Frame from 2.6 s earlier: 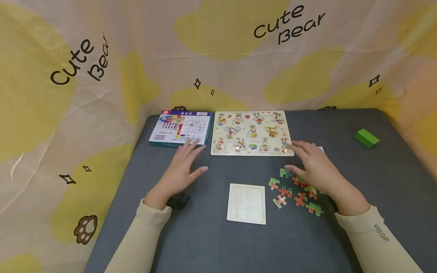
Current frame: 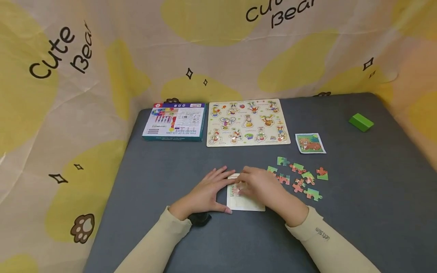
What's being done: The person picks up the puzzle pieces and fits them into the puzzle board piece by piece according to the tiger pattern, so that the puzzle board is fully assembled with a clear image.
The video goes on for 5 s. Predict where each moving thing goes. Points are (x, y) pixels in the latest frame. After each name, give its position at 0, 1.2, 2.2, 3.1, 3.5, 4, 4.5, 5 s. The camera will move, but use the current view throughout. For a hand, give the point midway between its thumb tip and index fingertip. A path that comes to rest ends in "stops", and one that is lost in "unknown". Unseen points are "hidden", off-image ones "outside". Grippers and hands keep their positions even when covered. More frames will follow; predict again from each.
green corner jigsaw piece with tiger ear: (272, 171) (235, 181) stops
green and teal corner jigsaw piece: (282, 161) (282, 161) (282, 161) (282, 161) (282, 161) (282, 166) (256, 181) (256, 187)
left hand: (232, 196) (229, 179) (230, 180) stops

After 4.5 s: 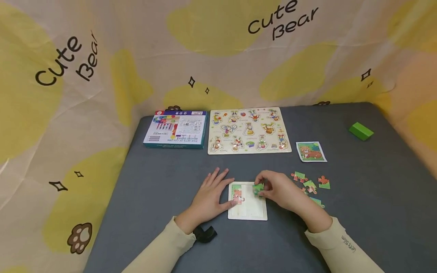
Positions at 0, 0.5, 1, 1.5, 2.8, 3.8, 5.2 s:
orange and green edge jigsaw piece: (299, 177) (299, 177) (299, 177) (299, 177) (300, 178) (248, 211) (247, 210)
right hand: (256, 191) (254, 200) (252, 205) (255, 196) (298, 181) (245, 212) (280, 189)

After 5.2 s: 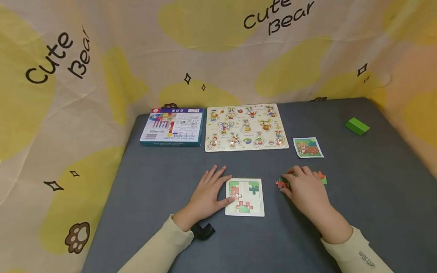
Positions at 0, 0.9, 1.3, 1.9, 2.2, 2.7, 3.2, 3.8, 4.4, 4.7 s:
orange and teal edge jigsaw piece: (282, 183) (256, 194) (254, 194) (252, 192) (252, 191) (251, 191) (251, 192) (250, 194) stops
right hand: (277, 186) (258, 194) (253, 194) (252, 201) (251, 201) (250, 202) (251, 201) (251, 200) (254, 200) (250, 205)

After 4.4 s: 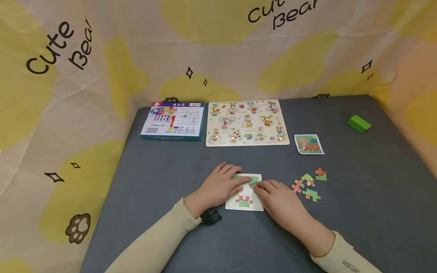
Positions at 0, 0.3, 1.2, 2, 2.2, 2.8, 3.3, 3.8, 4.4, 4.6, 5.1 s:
orange tiger body jigsaw piece: (297, 186) (297, 186) (297, 186) (297, 186) (297, 186) (297, 185) (270, 181) (246, 184) (244, 188) stops
right hand: (254, 195) (250, 200) (249, 199) (253, 198) (253, 197) (297, 187) (266, 180) (242, 187) (239, 190) (241, 191) (242, 201)

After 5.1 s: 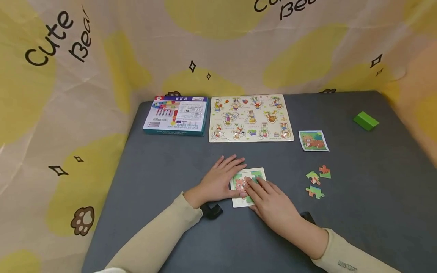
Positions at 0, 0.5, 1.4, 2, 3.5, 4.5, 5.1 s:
right hand: (245, 198) (245, 197) (245, 200) (258, 185) (251, 196) (255, 189) (310, 176)

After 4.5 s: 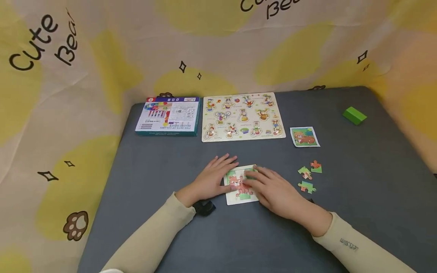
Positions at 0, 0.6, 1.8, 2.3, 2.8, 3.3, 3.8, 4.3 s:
green corner jigsaw piece with tiger paws: (305, 173) (305, 171) (245, 174) (235, 191) stops
mostly green edge jigsaw piece: (307, 187) (307, 187) (307, 187) (307, 187) (307, 187) (298, 184) (290, 181) (243, 171)
right hand: (249, 187) (301, 172) (245, 172) (232, 191) (235, 203) (274, 183) (289, 185) (239, 174)

